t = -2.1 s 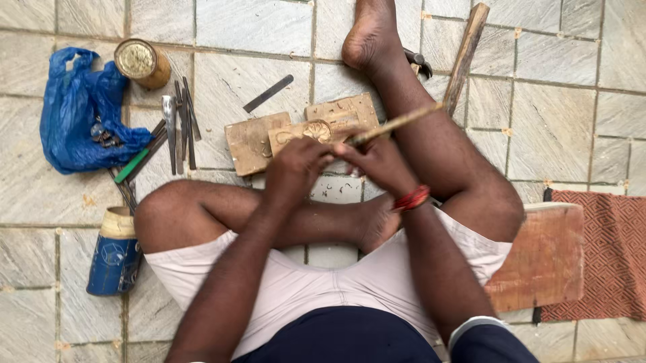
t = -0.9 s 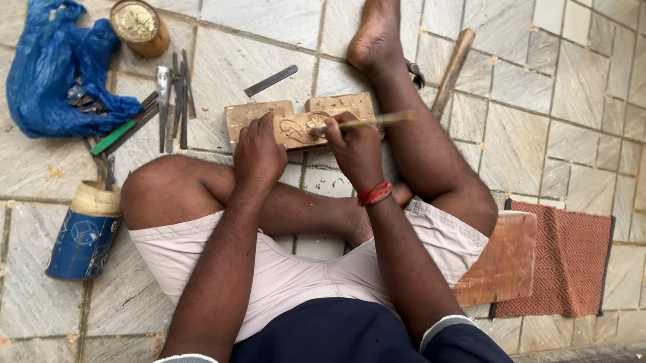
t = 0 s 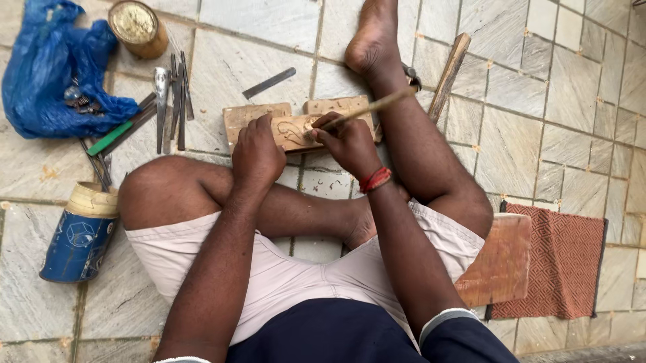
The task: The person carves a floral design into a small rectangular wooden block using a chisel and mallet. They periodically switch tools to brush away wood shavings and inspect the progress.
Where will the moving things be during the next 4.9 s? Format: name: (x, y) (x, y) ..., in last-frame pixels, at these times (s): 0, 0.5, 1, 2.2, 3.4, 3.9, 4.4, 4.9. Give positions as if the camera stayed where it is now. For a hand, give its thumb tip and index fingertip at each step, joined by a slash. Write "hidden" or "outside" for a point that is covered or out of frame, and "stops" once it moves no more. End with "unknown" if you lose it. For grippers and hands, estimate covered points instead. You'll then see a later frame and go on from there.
thin long-handled paintbrush: (359, 111) (379, 120) (366, 137) (373, 119) (360, 97) (359, 101) (336, 108) (373, 151)
left hand: (280, 147)/(266, 116) (280, 148)/(269, 118) (281, 149)/(266, 119) (281, 147)/(268, 116) (281, 148)/(269, 116) (276, 148)/(266, 117) (221, 115)/(206, 91) (243, 124)/(239, 111)
right hand: (315, 135)/(317, 129) (329, 109)/(330, 104) (338, 109)/(339, 106) (332, 117)/(343, 122) (313, 127)/(318, 127) (316, 117)/(318, 118) (284, 113)/(283, 123) (327, 160)/(326, 152)

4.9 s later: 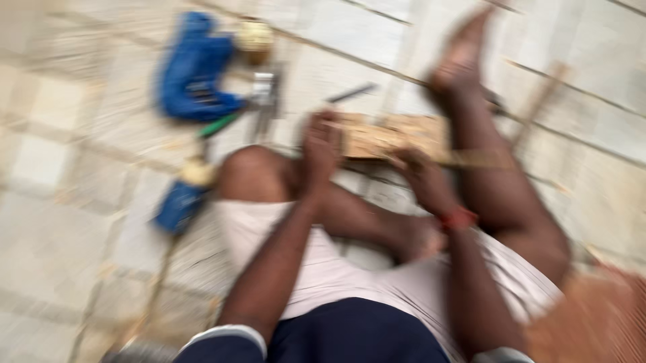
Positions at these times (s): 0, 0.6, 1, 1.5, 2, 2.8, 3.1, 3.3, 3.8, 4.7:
thin long-handled paintbrush: (449, 158) (417, 167) (400, 172) (382, 177) (400, 185) (402, 165) stops
wide white-handled paintbrush: hidden hidden outside hidden hidden (424, 137) (438, 119) (400, 122) (376, 124) (419, 109)
left hand: (330, 118)/(329, 106) outside outside (399, 203)/(385, 180) (361, 201)/(358, 185) (305, 95)/(304, 87) (302, 94)/(301, 85) (301, 94)/(300, 84) (303, 93)/(300, 82) (309, 93)/(311, 85)
right hand: (398, 164)/(399, 158) (324, 205)/(321, 161) (328, 204)/(332, 161) (419, 191)/(427, 182) (392, 202)/(390, 182) (409, 137)/(413, 139) (422, 118)/(429, 116) (384, 122)/(389, 122) (361, 125)/(371, 117) (412, 121)/(422, 103)

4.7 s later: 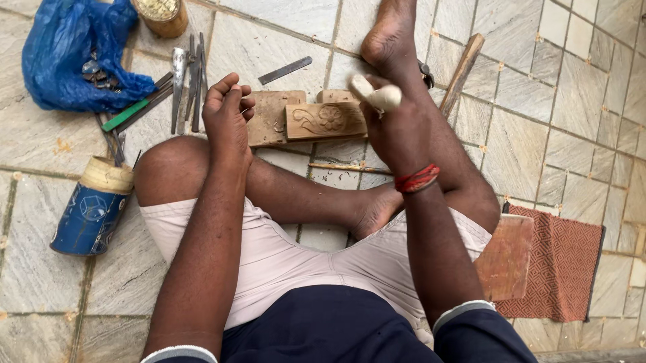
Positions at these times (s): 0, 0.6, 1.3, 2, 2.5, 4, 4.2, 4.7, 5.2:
wide white-handled paintbrush: (367, 93) (355, 110) (340, 108) (356, 78) (364, 89) outside stops
wooden block with carved flower: (329, 120) (329, 120) (329, 120) (329, 120) (345, 131) (351, 113) stops
flat wide steel chisel: (286, 70) (286, 70) (286, 70) (286, 70) (286, 70) (283, 54) (285, 86) (297, 116) (300, 116)
wooden stick mallet: (459, 78) (459, 78) (459, 78) (459, 78) (459, 78) (459, 83) (455, 80) (475, 83) (330, 104)
left hand: (236, 88)/(236, 77) (243, 88)/(243, 78) (244, 90)/(245, 79) (231, 88)/(227, 76) (332, 117)/(326, 106) (293, 58)/(286, 59) (297, 91)/(283, 81) (311, 114)/(305, 112) (309, 115)/(303, 104)
right hand: (362, 108)/(369, 86) (345, 128)/(347, 94) (352, 120)/(336, 98) (341, 96)/(343, 65) (362, 91)/(365, 63) (434, 117)/(454, 121) (433, 103)/(447, 111) (461, 96)/(456, 103) (355, 185)/(360, 165)

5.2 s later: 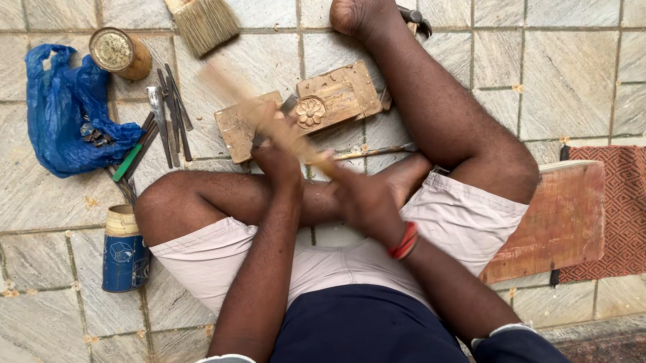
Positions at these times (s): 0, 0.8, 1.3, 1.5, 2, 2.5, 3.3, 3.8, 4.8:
flat wide steel chisel: (277, 117) (279, 120) (280, 117) (283, 117) (287, 106) (276, 108) (334, 120) (206, 79) (206, 85)
wooden stick mallet: (268, 119) (234, 142) (213, 144) (238, 137) (183, 161) (217, 151) (384, 61) (479, 25) (450, 15)
left hand: (278, 117)/(273, 105) (283, 119)/(280, 111) (283, 117)/(277, 107) (265, 127)/(277, 112) (288, 104)/(285, 105) (285, 107)/(281, 110) (332, 124)/(325, 123) (214, 91)/(200, 77) (279, 151)/(267, 84)
right hand: (331, 187)/(330, 166) (292, 196)/(262, 160) (288, 175)/(249, 162) (286, 171)/(256, 151) (275, 194)/(236, 174) (301, 205)/(284, 175) (400, 148)/(413, 114) (462, 39)/(481, 9) (452, 26)/(469, 3)

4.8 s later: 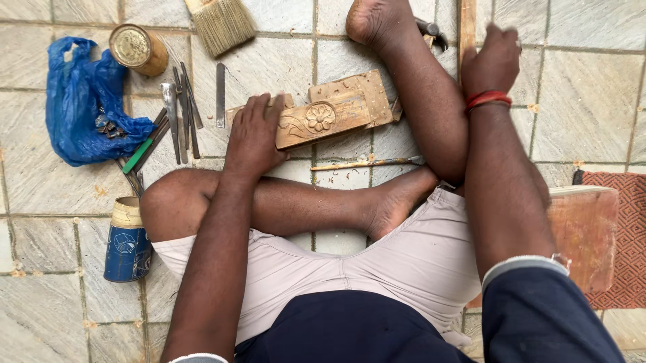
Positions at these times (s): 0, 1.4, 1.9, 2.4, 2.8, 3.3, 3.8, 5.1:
wooden stick mallet: (467, 35) (460, 24) (460, 24) (460, 24) (460, 24) (463, 30) (488, 26) (444, 78)
narrow dark steel chisel: (192, 96) (192, 96) (192, 86) (217, 94) (252, 110) (268, 101) (282, 93) (284, 92)
left hand: (287, 158)/(281, 93) (203, 102)/(189, 105) (208, 108)/(200, 105) (234, 104)/(231, 105) (264, 112)/(261, 111) (288, 105)/(284, 102) (299, 102)/(284, 85) (301, 99)/(290, 89)
right hand: (468, 46)/(487, 25) (376, 123)/(366, 103) (375, 119)/(369, 100) (378, 116)/(370, 102) (381, 108)/(375, 97) (449, 64)/(479, 52) (479, 26)/(486, 18) (439, 97)/(461, 73)

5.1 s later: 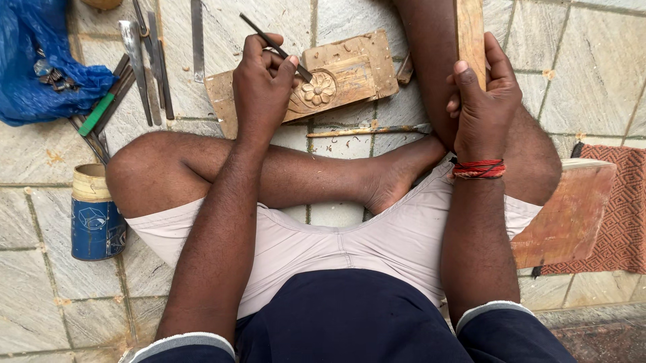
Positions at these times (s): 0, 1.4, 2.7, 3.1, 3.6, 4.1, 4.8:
wooden stick mallet: (470, 42) (346, 36) (390, 51) (423, 71) (408, 70) (378, 60) (411, 73)
narrow dark steel chisel: (276, 47) (291, 54) (288, 54) (300, 52) (305, 56) (310, 59) (314, 58)
left hand: (291, 57)/(279, 42) (302, 63)/(291, 50) (300, 64)/(291, 53) (302, 55)/(300, 41) (308, 54)/(307, 44) (313, 59)/(310, 46) (316, 59)/(314, 46)
right hand: (458, 64)/(485, 36) (346, 51)/(335, 29) (404, 84)/(418, 35) (440, 112)/(452, 78) (417, 102)/(439, 61) (391, 85)/(403, 46) (422, 105)/(443, 66)

